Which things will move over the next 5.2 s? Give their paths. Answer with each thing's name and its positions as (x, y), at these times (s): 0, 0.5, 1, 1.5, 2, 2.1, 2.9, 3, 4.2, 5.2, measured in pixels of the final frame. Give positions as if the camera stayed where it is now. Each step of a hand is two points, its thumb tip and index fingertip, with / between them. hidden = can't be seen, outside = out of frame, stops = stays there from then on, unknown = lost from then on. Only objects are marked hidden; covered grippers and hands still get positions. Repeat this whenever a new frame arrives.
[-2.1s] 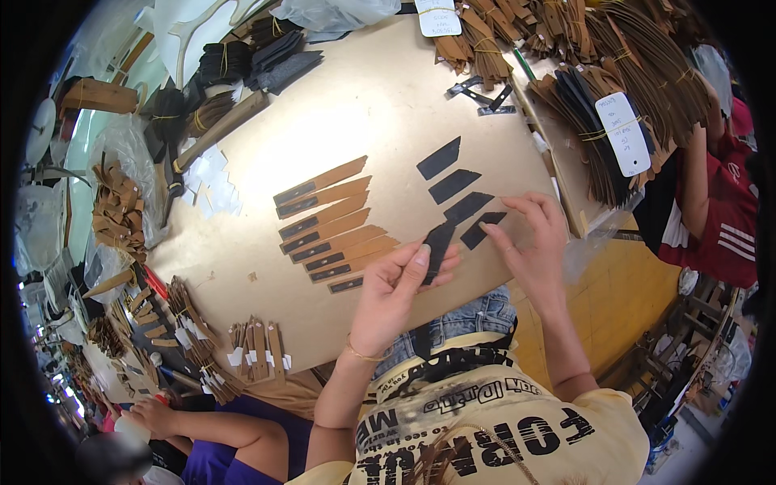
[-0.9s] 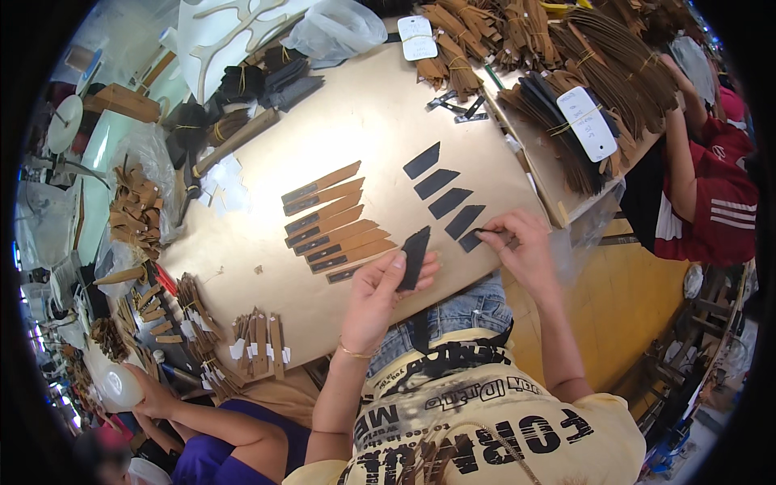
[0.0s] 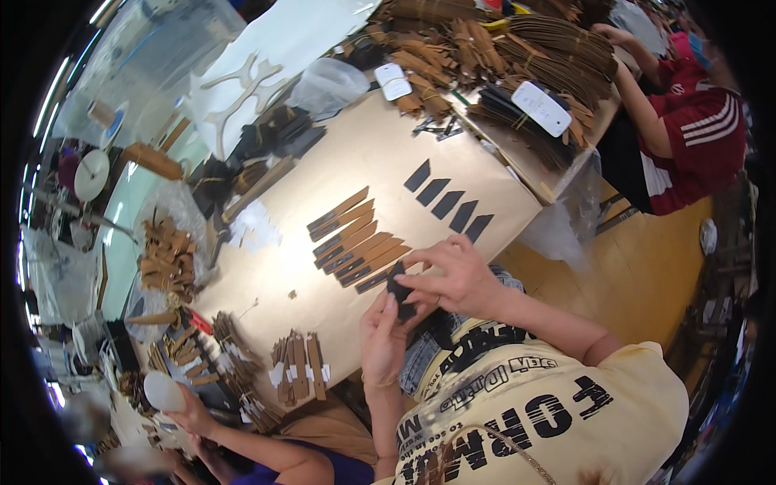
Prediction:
black angled piece: hidden (469, 263) (486, 245) stops
thin stack of black pieces: (401, 291) (390, 275) (407, 270) (342, 222) (309, 125) (302, 128) hidden hidden hidden hidden
thick stack of black pieces: hidden hidden hidden hidden hidden hidden hidden hidden (294, 126) (325, 231)
left hand: (393, 297)/(406, 278) (382, 283)/(392, 266) (405, 279)/(404, 260) (345, 302)/(316, 287) (384, 309)/(364, 298) (384, 308)/(365, 298) (377, 308)/(362, 297) (376, 307)/(362, 296) (377, 305)/(364, 294) (316, 266)/(344, 231)
right hand: (416, 301)/(404, 278) (481, 265)/(482, 249) (497, 238)/(499, 215) (361, 214)/(354, 207) (317, 127)/(310, 112) (315, 125)/(306, 114) (308, 131)/(297, 127) (306, 132)/(297, 127) (306, 123)/(285, 120) (352, 225)/(322, 215)

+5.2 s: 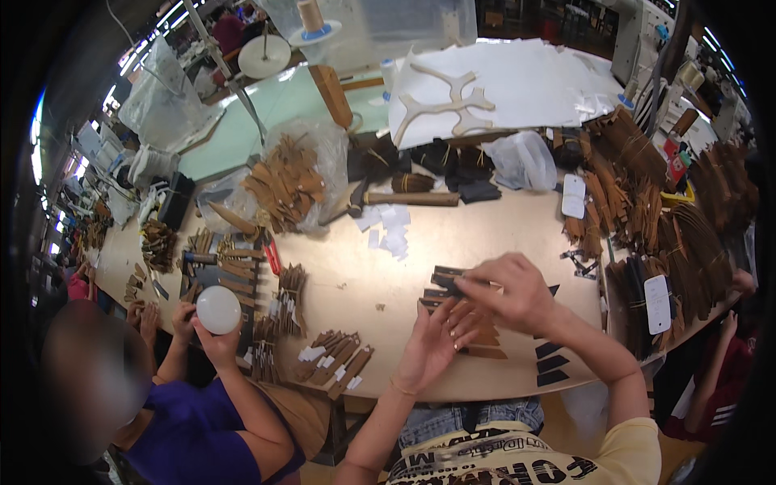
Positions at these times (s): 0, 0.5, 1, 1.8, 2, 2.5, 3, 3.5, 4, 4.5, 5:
thick stack of black pieces: (456, 287) (459, 335) (452, 354) (442, 348) (445, 353) (454, 341) (449, 343) (451, 342) (446, 351) (457, 347) (448, 343)
left hand: (426, 306)/(464, 294) (441, 331)/(469, 317) (424, 348)/(454, 342) (418, 338)/(446, 330) (422, 344)/(449, 336) (429, 331)/(459, 323) (422, 331)/(459, 324) (425, 334)/(459, 326) (419, 339)/(453, 334) (430, 331)/(470, 326) (421, 333)/(455, 324)
right hand: (478, 298)/(465, 275) (477, 345)/(474, 317) (470, 364)/(463, 350) (546, 269)/(546, 265) (541, 270)/(542, 268) (560, 261)/(559, 255) (472, 351)/(468, 328) (489, 339)/(489, 331) (539, 252)/(539, 248) (481, 348)/(474, 328) (503, 319)/(504, 312)

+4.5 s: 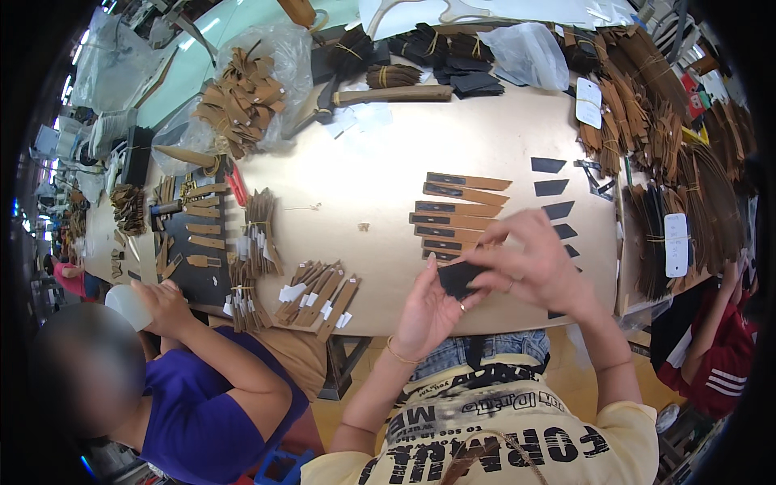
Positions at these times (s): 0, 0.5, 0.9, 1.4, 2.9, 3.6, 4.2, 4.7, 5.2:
thick stack of black pieces: (460, 278) (449, 270) (440, 281) (463, 281) (463, 280) (477, 60) (469, 66) stops
black angled piece: hidden hidden hidden (547, 145) (538, 129) stops
brown leather strap with black patch: (468, 182) (468, 182) (468, 182) (468, 182) (468, 182) (468, 182) (468, 182) (464, 181) (537, 319)
left hand: (426, 256)/(473, 247) (415, 258)/(455, 244) (404, 267)/(451, 256) (425, 262)/(472, 256) (425, 254)/(461, 244) (386, 266)/(387, 237) (411, 265)/(408, 241) (432, 269)/(429, 248) (524, 325)/(530, 299)
right hand: (487, 276)/(480, 253) (515, 242)/(515, 234) (541, 142)/(542, 139) (538, 160)/(539, 143) (473, 279)/(466, 256) (471, 62)/(474, 56) (485, 173)/(489, 160) (479, 183)/(481, 178) (555, 319)/(547, 311)

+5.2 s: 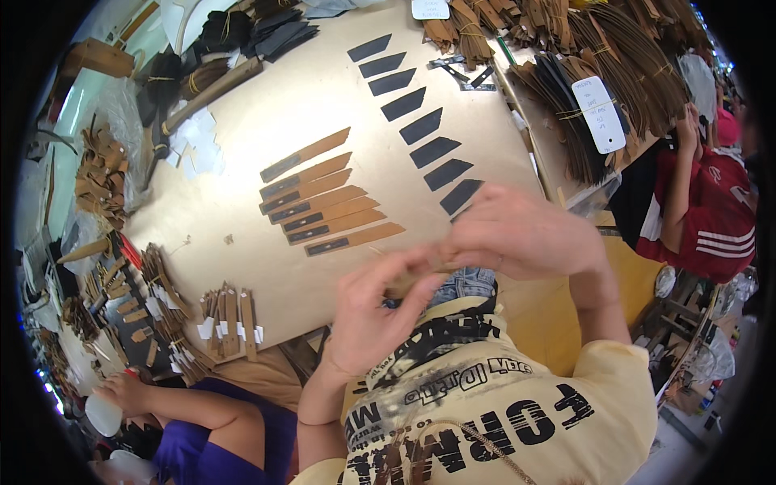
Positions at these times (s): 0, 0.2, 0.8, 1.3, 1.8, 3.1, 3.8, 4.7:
brown leather strap with black patch: (427, 270) (456, 268) (479, 244) (472, 240) (471, 239) (474, 236) stops
left hand: (424, 277)/(417, 246) (449, 281)/(448, 266) (444, 264)/(438, 249) (440, 258)/(431, 247) (440, 259)/(436, 251) (438, 273)/(458, 244) stops
right hand: (459, 257)/(445, 252) (487, 258)/(472, 232) (486, 244)/(493, 209) (480, 239)/(490, 205) (479, 239)/(491, 206) (478, 237)/(493, 210) (494, 238)/(504, 213) (493, 234)/(511, 202)

